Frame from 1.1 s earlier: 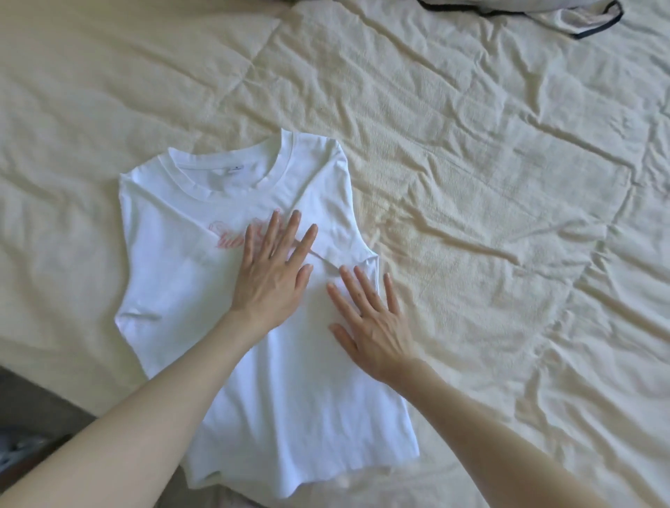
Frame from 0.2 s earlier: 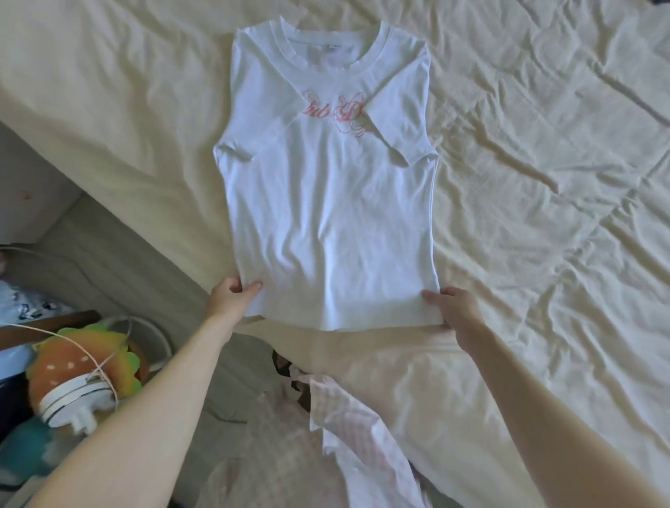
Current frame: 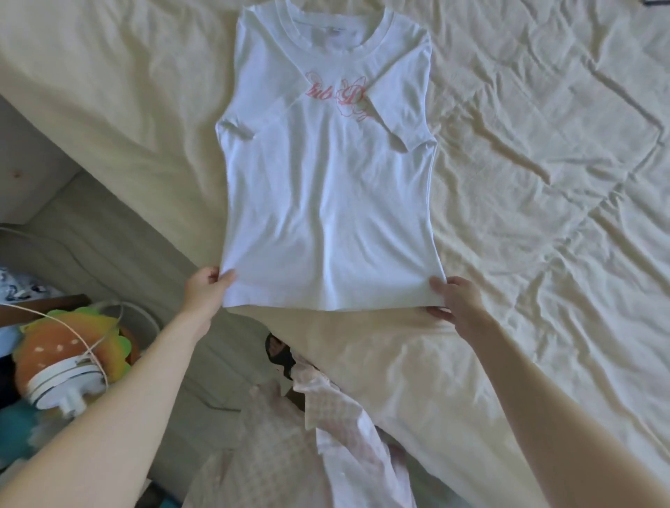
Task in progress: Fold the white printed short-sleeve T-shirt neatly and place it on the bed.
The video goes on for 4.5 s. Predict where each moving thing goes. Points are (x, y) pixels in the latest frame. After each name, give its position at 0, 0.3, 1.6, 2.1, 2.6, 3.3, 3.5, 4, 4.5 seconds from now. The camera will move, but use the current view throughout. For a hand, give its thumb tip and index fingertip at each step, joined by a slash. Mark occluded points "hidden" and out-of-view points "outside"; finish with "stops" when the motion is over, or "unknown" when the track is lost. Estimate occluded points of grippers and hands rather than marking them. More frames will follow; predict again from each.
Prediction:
white printed T-shirt: (330, 166) (327, 173) (338, 151) (332, 135) (331, 136) (334, 125) (371, 106) (379, 137) (383, 144)
left hand: (233, 269)/(230, 275) (205, 274)/(204, 277) (202, 118)/(201, 118) (209, 44)/(216, 46) (263, 120)/(263, 84) (235, 167)/(233, 169) (327, 116)/(317, 112) (348, 212)/(363, 188) (319, 210)/(350, 188)
right hand: (430, 281)/(433, 286) (445, 288)/(451, 293) (482, 137)/(483, 139) (463, 66)/(453, 77) (393, 145)/(392, 115) (339, 211)/(335, 183) (390, 162)/(375, 164) (422, 176)/(422, 173) (431, 194)/(433, 193)

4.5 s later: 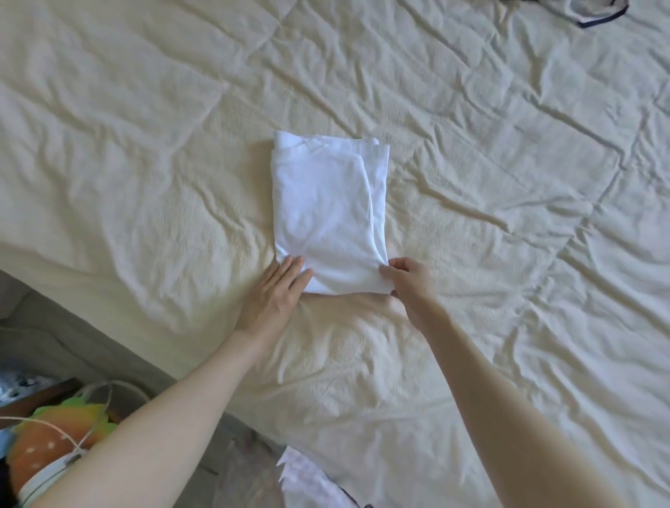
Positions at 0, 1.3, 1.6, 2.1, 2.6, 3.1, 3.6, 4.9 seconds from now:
white printed T-shirt: (330, 215) (327, 287) (325, 285) (328, 287) (308, 394) outside outside outside
left hand: (267, 304)/(297, 275) (274, 292)/(273, 298) (275, 279)/(268, 286) (274, 282)/(271, 274) (227, 393)/(224, 383) outside outside outside
right hand: (382, 268)/(383, 269) (350, 318)/(352, 282) (359, 292)/(356, 269) (375, 280)/(371, 280) (367, 415)/(368, 411) outside outside outside

